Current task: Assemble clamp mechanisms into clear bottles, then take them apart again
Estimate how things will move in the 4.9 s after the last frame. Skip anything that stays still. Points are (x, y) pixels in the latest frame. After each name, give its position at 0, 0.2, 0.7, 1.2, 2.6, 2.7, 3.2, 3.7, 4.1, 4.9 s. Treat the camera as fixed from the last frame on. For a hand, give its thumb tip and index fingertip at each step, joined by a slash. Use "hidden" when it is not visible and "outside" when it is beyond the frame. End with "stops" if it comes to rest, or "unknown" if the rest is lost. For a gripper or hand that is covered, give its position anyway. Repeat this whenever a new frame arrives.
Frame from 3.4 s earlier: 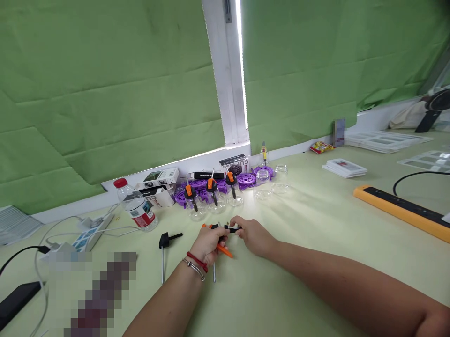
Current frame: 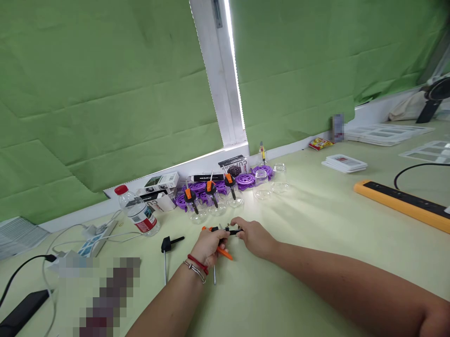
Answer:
black pump tube: (236, 231) (236, 231) (236, 232) (248, 238) (250, 236) (248, 238) (241, 239) (245, 239) stops
black pump head with metal spout: (214, 230) (213, 230) (207, 234) (198, 254) (188, 259) stops
orange lever: (222, 251) (222, 252) (214, 256) (198, 286) (184, 274) stops
small metal spring: hidden hidden hidden hidden (236, 241) (235, 241) (233, 239) (239, 231) (248, 222) (247, 221)
short metal rod: hidden hidden (220, 233) (211, 261) hidden hidden hidden hidden hidden hidden
left hand: (231, 233)/(225, 236) (230, 233)/(224, 237) (223, 236)/(217, 239) (212, 258)/(200, 255) (230, 248)/(232, 253) (228, 247)/(232, 252) (229, 243)/(232, 248) (239, 237)/(240, 244) (240, 246)/(240, 250) (240, 252)/(240, 257)
right hand: (242, 233)/(232, 227) (242, 233)/(234, 228) (244, 235)/(239, 236) (254, 241)/(251, 242) (253, 238)/(255, 241) (251, 240)/(254, 244) (243, 241)/(243, 238) (236, 232)/(240, 238) (246, 221)/(248, 223) (255, 222)/(256, 230)

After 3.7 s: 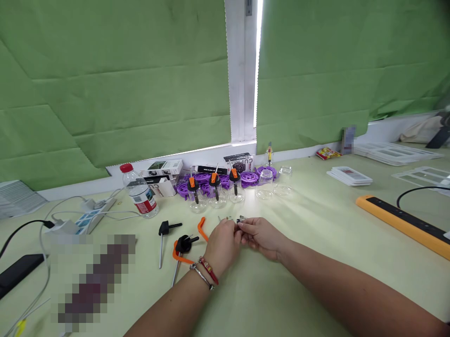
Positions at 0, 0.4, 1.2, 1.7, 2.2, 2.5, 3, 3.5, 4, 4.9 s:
small metal spring: (239, 225) (248, 217) (246, 216) (244, 215) (246, 214) (245, 217) stops
left hand: (237, 230)/(238, 237) (237, 238)/(236, 242) (237, 244)/(236, 249) (238, 243)/(240, 243) (240, 247)/(244, 242) (224, 237)/(231, 235) (226, 249)/(232, 250) (227, 243)/(232, 248) (241, 217)/(246, 217) (237, 229)/(238, 228)
right hand: (236, 225)/(239, 231) (247, 216)/(247, 218) (254, 218)/(254, 227) (252, 217)/(246, 219) (252, 213)/(248, 214) (251, 214)/(249, 218) (251, 216)/(247, 219) (251, 221)/(246, 224) (254, 219)/(248, 220) (251, 219)/(246, 223)

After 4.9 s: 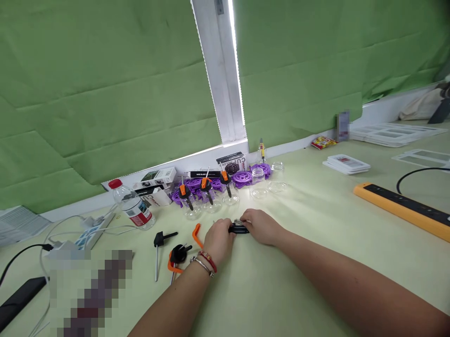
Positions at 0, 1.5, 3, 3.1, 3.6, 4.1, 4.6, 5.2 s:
left hand: (231, 234)/(232, 233) (246, 241)/(232, 235) (240, 232)/(235, 227) (241, 232)/(235, 227) (242, 234)/(239, 223) (238, 231)/(237, 222) (232, 225)/(230, 215) (204, 218)/(210, 216)
right hand: (245, 222)/(240, 227) (243, 220)/(242, 220) (245, 219)/(244, 221) (245, 220)/(244, 221) (245, 219)/(244, 220) (246, 219)/(245, 221) (245, 218)/(245, 221) (244, 212)/(246, 218)

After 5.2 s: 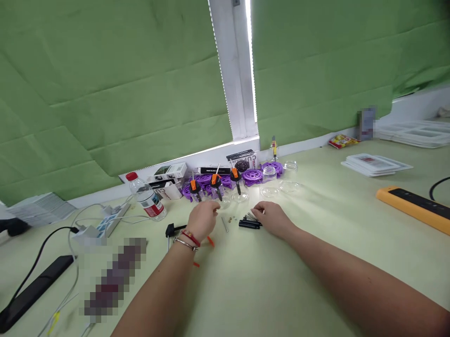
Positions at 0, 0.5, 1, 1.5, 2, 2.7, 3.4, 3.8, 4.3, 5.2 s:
black pump head with metal spout: (188, 246) (186, 248) (185, 245) (202, 241) (208, 247) (170, 231) (188, 231) (202, 220) (212, 210) (155, 257)
orange lever: (195, 263) (167, 274) (159, 283) (166, 285) (173, 286) (120, 277) (164, 262) (165, 254) (185, 246) (167, 245)
short metal rod: hidden hidden hidden (212, 242) (222, 237) (216, 228) hidden hidden (216, 229) (216, 229)
left hand: (213, 212)/(220, 211) (188, 239)/(185, 234) (189, 251)/(191, 237) (206, 246)/(210, 237) (210, 248)/(216, 245) (170, 228)/(178, 223) (193, 236)/(191, 219) (198, 241)/(195, 221) (202, 232)/(201, 229) (152, 241)/(153, 240)
right hand: (254, 209)/(255, 215) (236, 244)/(227, 237) (208, 248)/(204, 241) (208, 244)/(204, 237) (223, 241)/(218, 243) (229, 236)/(229, 243) (211, 230)/(213, 231) (210, 223)/(211, 222) (217, 214)/(222, 213) (210, 237)/(204, 242)

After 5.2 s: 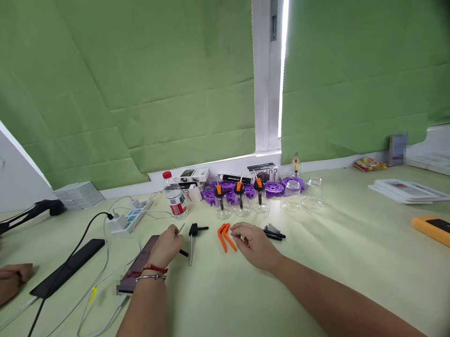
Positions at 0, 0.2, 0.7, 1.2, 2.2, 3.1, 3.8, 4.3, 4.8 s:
black pump head with orange lever: (259, 184) (259, 184) (259, 184) (254, 200) (229, 240) (227, 240) (225, 240) (213, 233) (211, 232)
clear bottle: (260, 203) (260, 203) (260, 202) (262, 224) (230, 288) (227, 281) (225, 281) (222, 265) (221, 263)
black pump tube: (259, 198) (259, 198) (260, 195) (260, 218) (228, 275) (226, 271) (225, 272) (219, 257) (219, 256)
small brass nozzle tip: hidden hidden hidden hidden (263, 229) (261, 231) (258, 233) (256, 231) (248, 230)
left hand: (178, 235)/(178, 235) (189, 232)/(187, 236) (193, 222)/(189, 223) (223, 233)/(212, 212) (234, 232)/(238, 234) (232, 232)/(235, 234) (231, 233)/(235, 235) (218, 223)/(219, 225) (215, 223)/(217, 224)
right hand: (239, 237)/(232, 242) (244, 226)/(239, 225) (253, 196)/(263, 186) (248, 218)/(262, 211) (261, 225)/(263, 237) (258, 224)/(263, 237) (257, 227)/(258, 237) (258, 232)/(257, 235) (255, 232)/(253, 236)

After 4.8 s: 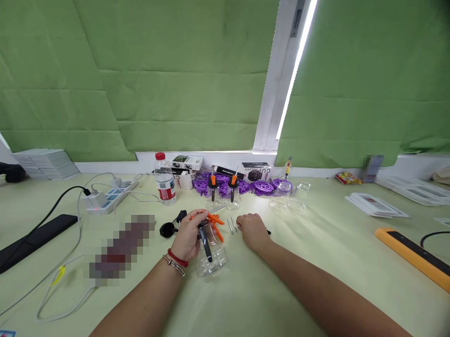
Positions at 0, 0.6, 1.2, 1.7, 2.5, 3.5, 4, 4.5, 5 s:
black pump head with orange lever: (202, 221) (209, 228) (212, 232) (211, 231) (205, 227) (226, 225) (225, 240) (230, 244) (229, 242)
clear bottle: (210, 253) (236, 250) (241, 248) (240, 248) (312, 215) (310, 209) stops
black pump tube: (207, 245) (228, 242) (233, 242) (230, 243) (226, 224) (247, 238) (250, 250) (253, 252) (250, 246)
left hand: (208, 212)/(209, 214) (215, 214)/(215, 223) (208, 211)/(212, 227) (211, 214)/(212, 230) (204, 208)/(207, 220) (231, 233)/(228, 215) (244, 250)/(234, 241) (252, 250)/(241, 246) (248, 245)/(238, 239)
right hand: (244, 226)/(240, 230) (241, 245)/(236, 241) (250, 239)/(241, 222) (241, 257)/(235, 232) (305, 221)/(319, 215) (247, 243)/(247, 253) (249, 253)/(252, 264) (246, 255)/(244, 267) (244, 248)/(243, 241)

